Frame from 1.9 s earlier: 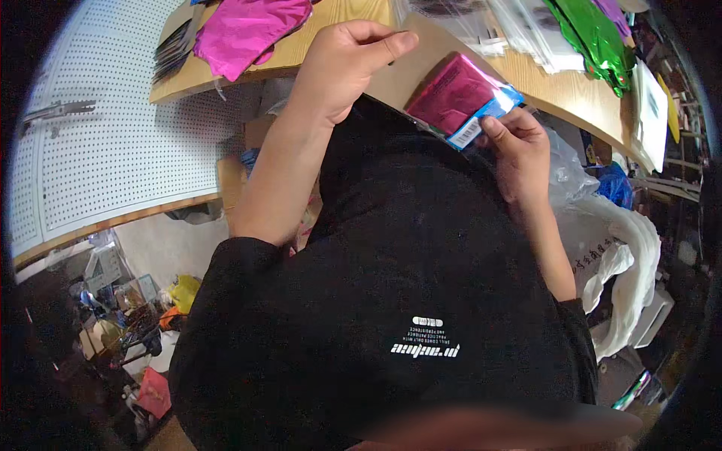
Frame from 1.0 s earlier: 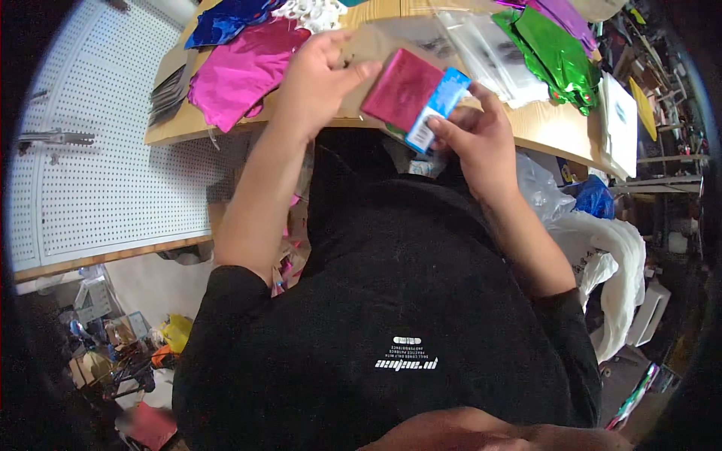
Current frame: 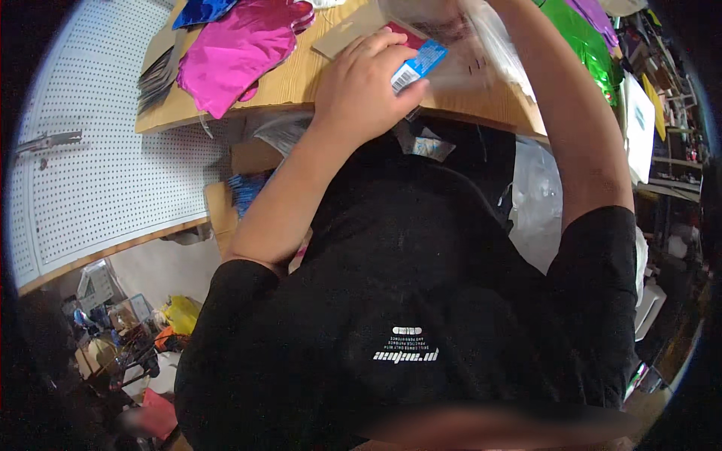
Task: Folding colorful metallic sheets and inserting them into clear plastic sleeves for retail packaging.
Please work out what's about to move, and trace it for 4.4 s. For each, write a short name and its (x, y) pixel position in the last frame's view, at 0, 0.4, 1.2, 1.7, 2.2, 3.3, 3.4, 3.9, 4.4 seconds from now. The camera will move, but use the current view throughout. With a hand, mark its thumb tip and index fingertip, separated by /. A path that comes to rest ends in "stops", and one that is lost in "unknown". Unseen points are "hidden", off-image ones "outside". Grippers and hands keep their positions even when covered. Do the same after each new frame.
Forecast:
cardboard backing card with blue label and folded pink foil: (384, 51) (382, 49) (379, 53) (389, 65) (401, 80) (446, 169) (452, 171) (453, 171) (457, 168)
clear plastic sleeve: (451, 45) (448, 69) (421, 102) (430, 106) (423, 121) (445, 187) (451, 186) (454, 180) (459, 179)
left hand: (418, 80)/(411, 57) (409, 72)/(406, 64) (411, 77)/(413, 68) (411, 87)/(414, 77) (416, 81)/(415, 57) (462, 113)/(466, 87) (461, 116)/(461, 88) (458, 107)/(453, 103) (416, 50)/(404, 45)
right hand: outside (491, 102)/(491, 95) (451, 67)/(450, 56) (460, 76)/(461, 58) (462, 79)/(463, 56) (470, 121)/(462, 93) (470, 125)/(462, 98) (463, 137)/(457, 113) (475, 137)/(468, 112)

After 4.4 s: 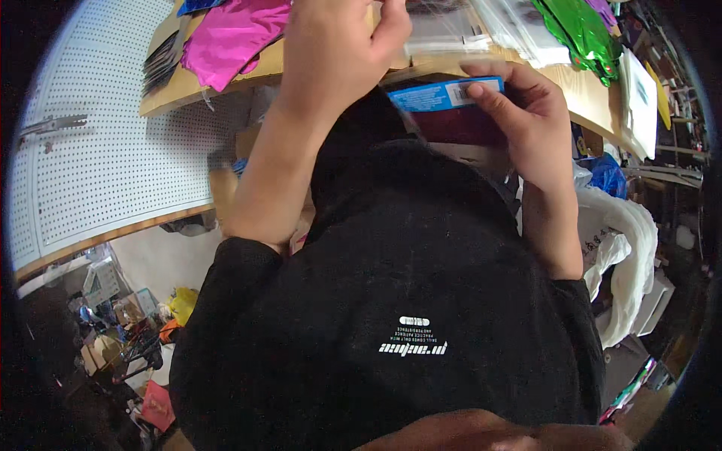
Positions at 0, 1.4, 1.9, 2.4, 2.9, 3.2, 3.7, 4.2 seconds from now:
cardboard backing card with blue label and folded pink foil: (457, 124) (485, 130) (467, 132) (456, 137) (448, 143) (493, 160) (463, 128) (279, 141)
clear plastic sleeve: (457, 122) (485, 127) (469, 130) (456, 137) (448, 143) (493, 160) (463, 128) (279, 141)
left hand: (406, 3)/outside outside (411, 69)/(416, 46) (423, 79)/(444, 71) (429, 86)/(440, 72) (454, 88)/(467, 60) (414, 84)/(423, 69) (242, 136)/(246, 124)
right hand: (473, 92)/(465, 69) (533, 86)/(524, 65) (515, 87)/(510, 67) (505, 94)/(498, 81) (500, 105)/(493, 87) (509, 88)/(462, 67) (481, 112)/(463, 100) (457, 118)/(461, 114)

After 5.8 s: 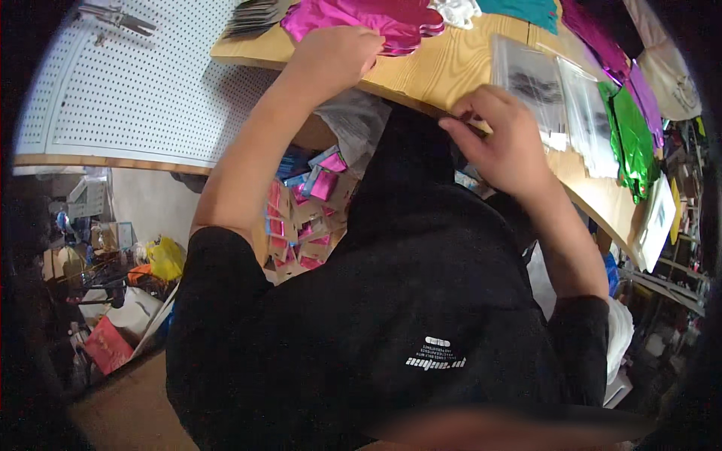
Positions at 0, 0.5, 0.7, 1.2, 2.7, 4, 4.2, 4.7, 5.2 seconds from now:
pink foil sheet: (367, 16) (380, 13) (381, 16) (395, 18) outside (521, 69) (516, 63) (508, 51) (508, 51)
left hand: (379, 58)/(378, 37) (383, 32)/(381, 18) stops
right hand: (454, 123)/(466, 115) (423, 62)/(431, 45) (421, 61)/(429, 44) (417, 52)/(424, 34) (394, 63)/(406, 34) (541, 131)/(555, 92) (541, 130)/(555, 91) (549, 115)/(560, 80) outside

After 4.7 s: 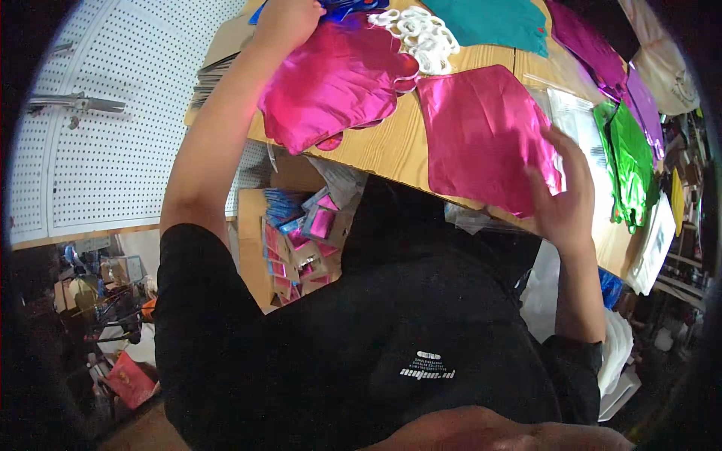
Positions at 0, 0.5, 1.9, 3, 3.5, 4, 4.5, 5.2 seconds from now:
dark blue foil sheet: (333, 7) (323, 12) (364, 42) (496, 137) (484, 139) stops
left hand: (324, 7)/outside outside (412, 102)/(418, 75) (471, 133)/(466, 73) outside outside outside outside
right hand: (534, 169)/(547, 129) (362, 32)/(365, 3) (432, 6)/(431, 11) (549, 157)/(571, 145) (495, 37)/(512, 30) outside outside outside

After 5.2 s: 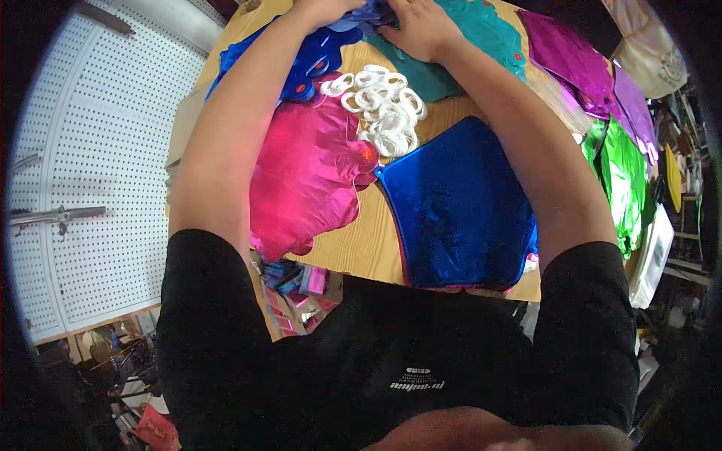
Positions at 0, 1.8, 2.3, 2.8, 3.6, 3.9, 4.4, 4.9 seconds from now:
pale blue foil sheet: (363, 14) (317, 10) hidden hidden (468, 204) (465, 206) stops
teal foil sheet: (468, 45) (468, 45) (468, 45) (468, 45) (468, 45) (468, 45) (468, 45) (513, 80)
left hand: (361, 3)/(352, 3) outside outside unknown
right hand: (385, 26)/outside (384, 31)/(396, 5) (378, 29)/(391, 2) outside (530, 222)/(555, 177) (527, 223)/(549, 183) (531, 129)/(546, 109) (514, 103)/(531, 83)

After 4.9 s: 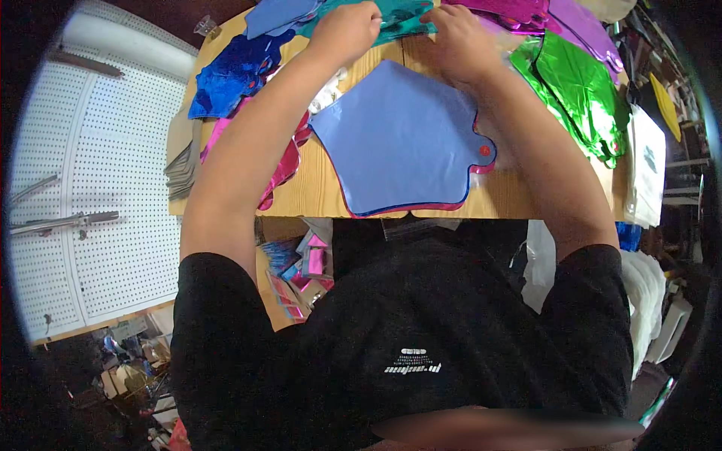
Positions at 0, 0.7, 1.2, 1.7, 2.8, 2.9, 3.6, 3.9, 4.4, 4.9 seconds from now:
teal foil sheet: (393, 17) (380, 12) (354, 14) (314, 7) (390, 122) (400, 134) (400, 149) stops
left hand: (378, 24)/(374, 16) (373, 17)/(365, 14) outside outside (404, 177)/(406, 168) (412, 186)/(414, 177) (454, 87)/(445, 67) (496, 5)/outside (490, 10)/(490, 9) outside
right hand: (416, 39)/(429, 18) (404, 42)/(410, 17) (402, 48)/(404, 22) (407, 48)/(407, 22) (449, 113)/(466, 76) (487, 162)/(497, 100) (514, 52)/(532, 29) outside (549, 16)/(558, 17) (531, 19)/(539, 9)

